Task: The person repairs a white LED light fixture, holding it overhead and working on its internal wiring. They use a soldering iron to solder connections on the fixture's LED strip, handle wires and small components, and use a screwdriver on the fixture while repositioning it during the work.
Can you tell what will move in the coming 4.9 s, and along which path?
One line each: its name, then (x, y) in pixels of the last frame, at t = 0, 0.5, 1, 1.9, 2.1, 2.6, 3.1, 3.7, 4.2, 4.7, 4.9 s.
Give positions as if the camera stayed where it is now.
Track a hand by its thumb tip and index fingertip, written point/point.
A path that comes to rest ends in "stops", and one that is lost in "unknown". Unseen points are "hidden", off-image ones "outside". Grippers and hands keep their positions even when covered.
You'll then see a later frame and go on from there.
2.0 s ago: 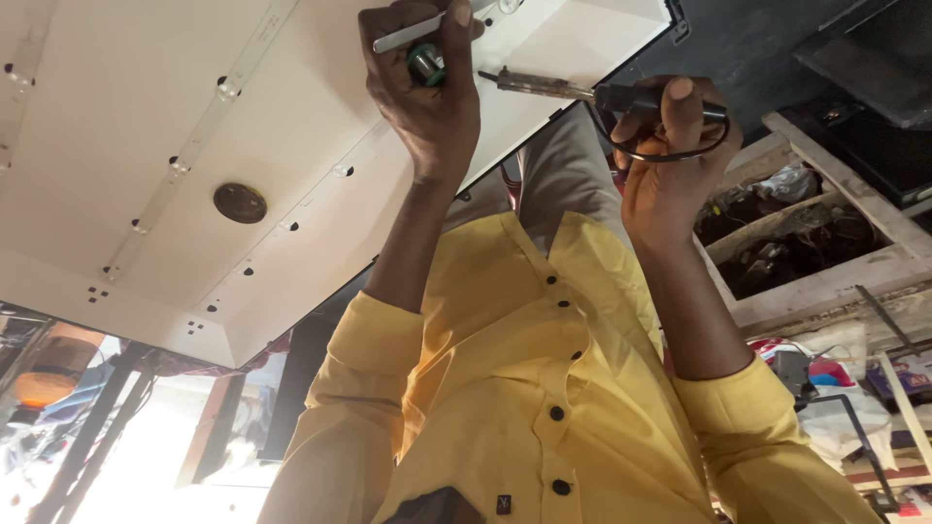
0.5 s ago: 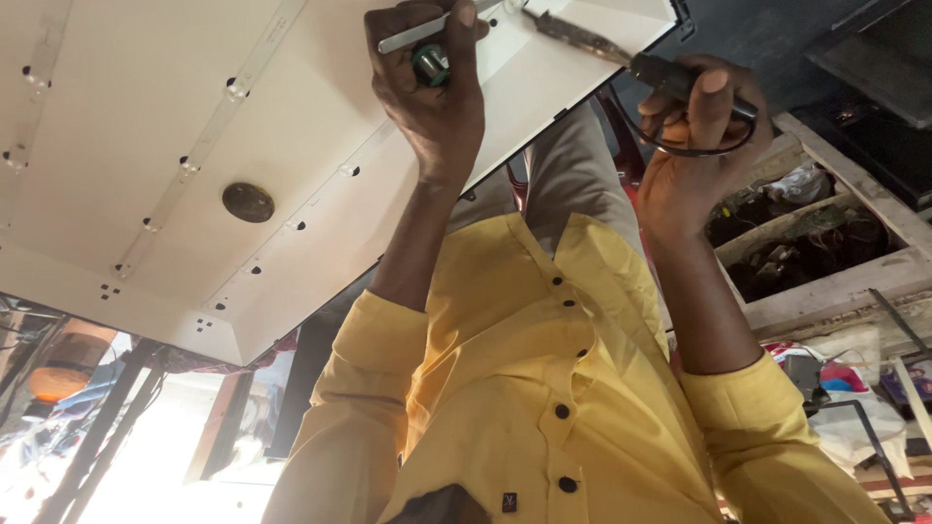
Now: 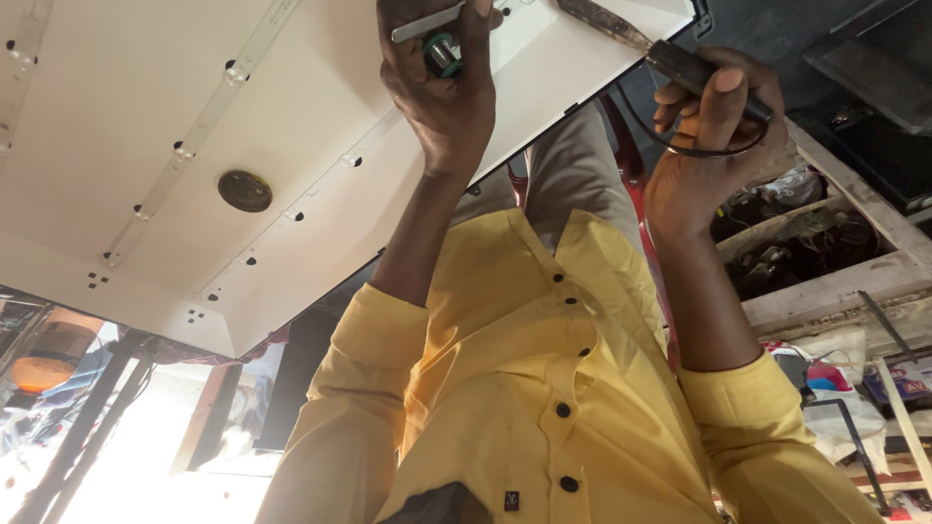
black-handled soldering iron: (658, 54) (634, 63) (619, 66) (653, 86) (659, 81) (677, 87) (736, 78) (740, 64) (742, 56) (707, 63) (736, 29)
metal tweezers: (441, 19) (432, 24) (426, 30) (437, 44) (440, 39) hidden hidden hidden hidden outside outside
green solder wire spool: (443, 55) (434, 57) (428, 61) (435, 76) (439, 73) (422, 43) outside outside outside outside (454, 11)
left hand: (479, 12)/outside (463, 14)/outside (460, 15)/(424, 2) (468, 31)/(446, 34) (472, 26)/(448, 31) outside outside outside outside outside outside
right hand: (731, 81)/(699, 71) (688, 101)/(680, 71) (669, 104)/(668, 73) (710, 128)/(699, 95) (719, 126)/(706, 94) (739, 132)/(724, 99) (806, 121)/(777, 94) (809, 107)/(782, 84) (812, 94)/(788, 67) (749, 117)/(746, 77) (692, 159)/(723, 74)

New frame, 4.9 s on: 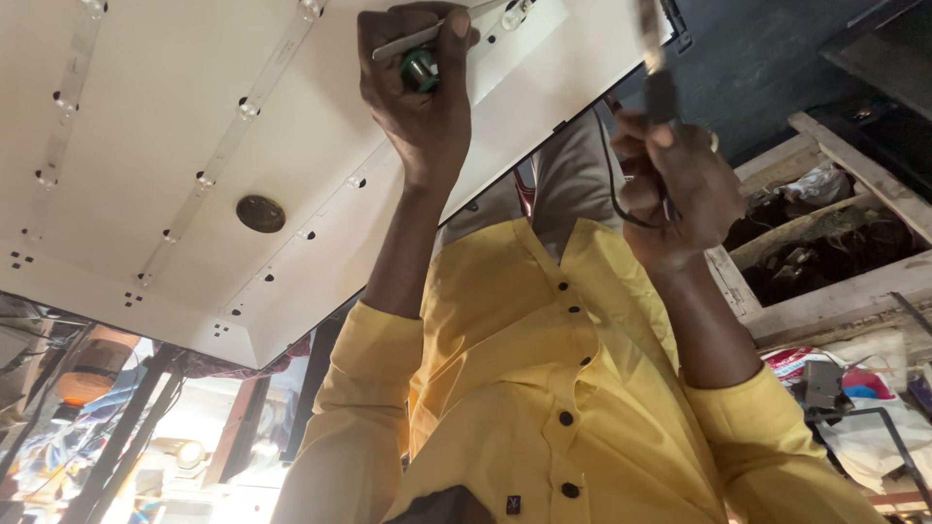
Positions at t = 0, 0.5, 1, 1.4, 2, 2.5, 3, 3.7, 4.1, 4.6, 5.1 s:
black-handled soldering iron: (660, 84) (620, 70) (629, 75) (640, 74) (641, 77) (550, 156) (508, 122) (486, 102) (481, 96) stops
metal tweezers: (433, 32) (390, 67) (372, 35) (372, 30) (372, 23) (372, 17) (360, 16) (343, 6) (335, 3) (338, 6) (349, 11)
green solder wire spool: (421, 70) (378, 106) (369, 66) (377, 61) (390, 57) (359, 56) (344, 55) (319, 50) (311, 50) (313, 52) (322, 55)
left hand: (457, 18)/(432, 28) (410, 54)/(386, 59) (404, 24)/(382, 15) (420, 18)/(414, 29) (431, 12)/(408, 5) (401, 14)/outside (386, 6)/(363, 4) outside/(338, 10) outside/(329, 5) outside/(333, 6) outside/(340, 13)
right hand: (634, 195)/(651, 122) (570, 143)/(586, 100) (585, 151)/(594, 114) (594, 149)/(605, 115) (599, 155)/(608, 118) (558, 223)/(584, 167) (518, 169)/(536, 133) (499, 147)/(516, 112) (491, 142)/(509, 106) (481, 145)/(502, 107) (480, 141)/(500, 109)

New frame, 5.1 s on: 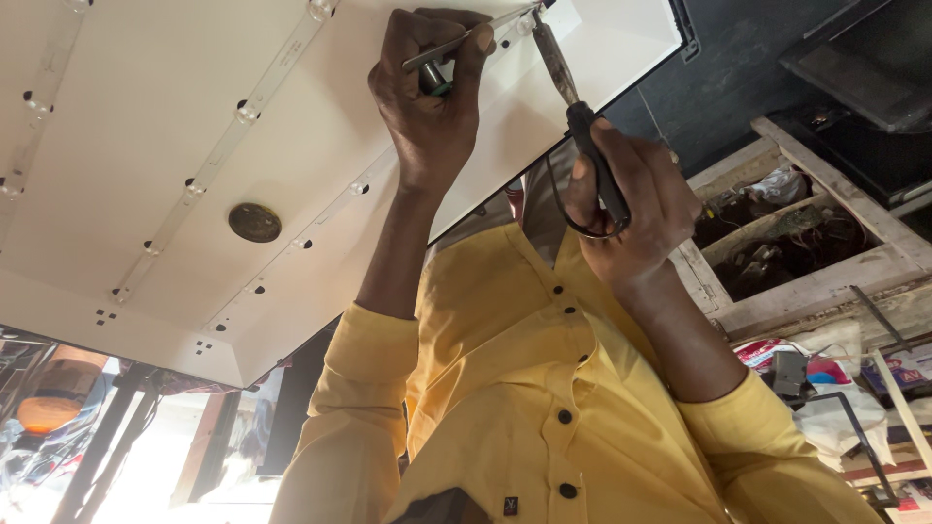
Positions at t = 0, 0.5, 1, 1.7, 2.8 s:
black-handled soldering iron: (580, 115) (631, 147) (808, 132) (910, 11) outside
metal tweezers: (463, 38) (464, 44) (466, 46) (477, 45) (451, 76)
green solder wire spool: (434, 77) (436, 82) (440, 84) (453, 85) (433, 122)
left hand: (486, 26)/(455, 40) (489, 31)/(456, 45) (487, 35)/(460, 47) (497, 32)/(466, 45) (472, 67)/(440, 75)
right hand: (582, 154)/(602, 126) (647, 185)/(669, 159) (820, 199)/(864, 163) (897, 80)/outside outside

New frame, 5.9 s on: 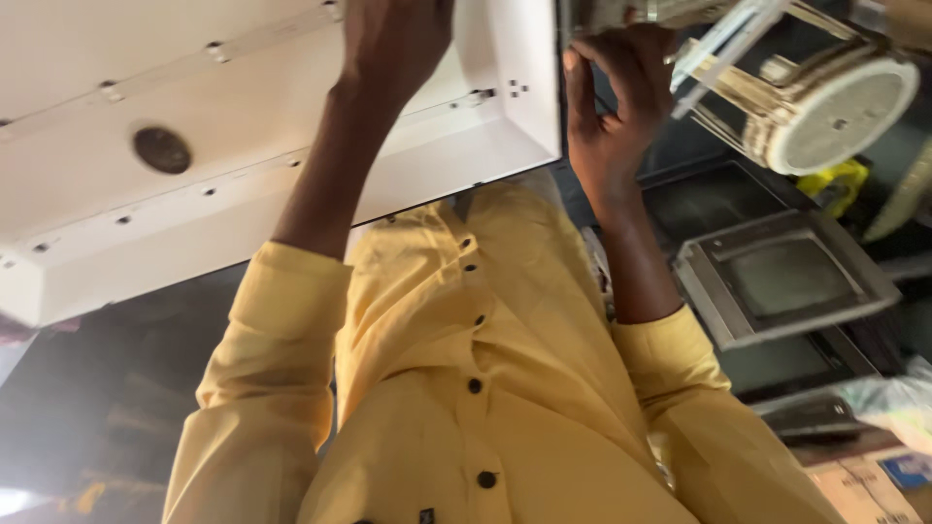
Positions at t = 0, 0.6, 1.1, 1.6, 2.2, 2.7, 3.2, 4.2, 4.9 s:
slim metal screwdriver: hidden hidden (723, 45) (493, 42) (492, 39) (495, 28) (491, 17) stops
right hand: (574, 49)/(579, 48) (695, 36)/(675, 14) (719, 65)/(717, 63) (497, 67)/(498, 31) (490, 70)/(497, 25) (495, 64)/(505, 17) stops

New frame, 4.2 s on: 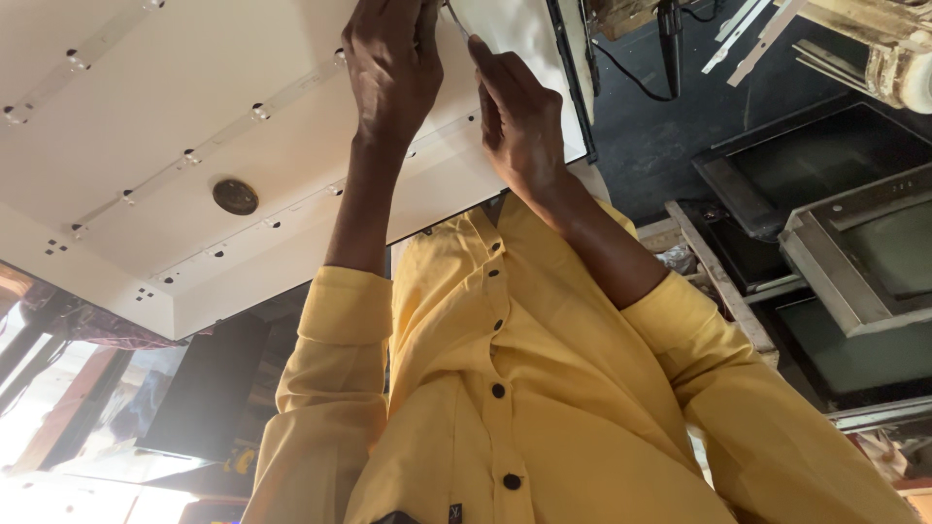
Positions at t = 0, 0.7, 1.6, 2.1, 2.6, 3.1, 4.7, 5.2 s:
slim metal screwdriver: (465, 31) (462, 29) (459, 31) (455, 29) (452, 30) (563, 21) hidden hidden
left hand: outside outside/(421, 0) (425, 1)/(421, 6) (420, 4)/(414, 16) (434, 8)/(426, 23) (370, 15)/(364, 13) (342, 135)/(336, 142) (387, 95)/(382, 113)
right hand: (485, 76)/(472, 35) (484, 74)/(473, 33) (485, 78)/(468, 34) (485, 73)/(466, 30) (484, 83)/(463, 32) (570, 70)/(579, 29) unknown

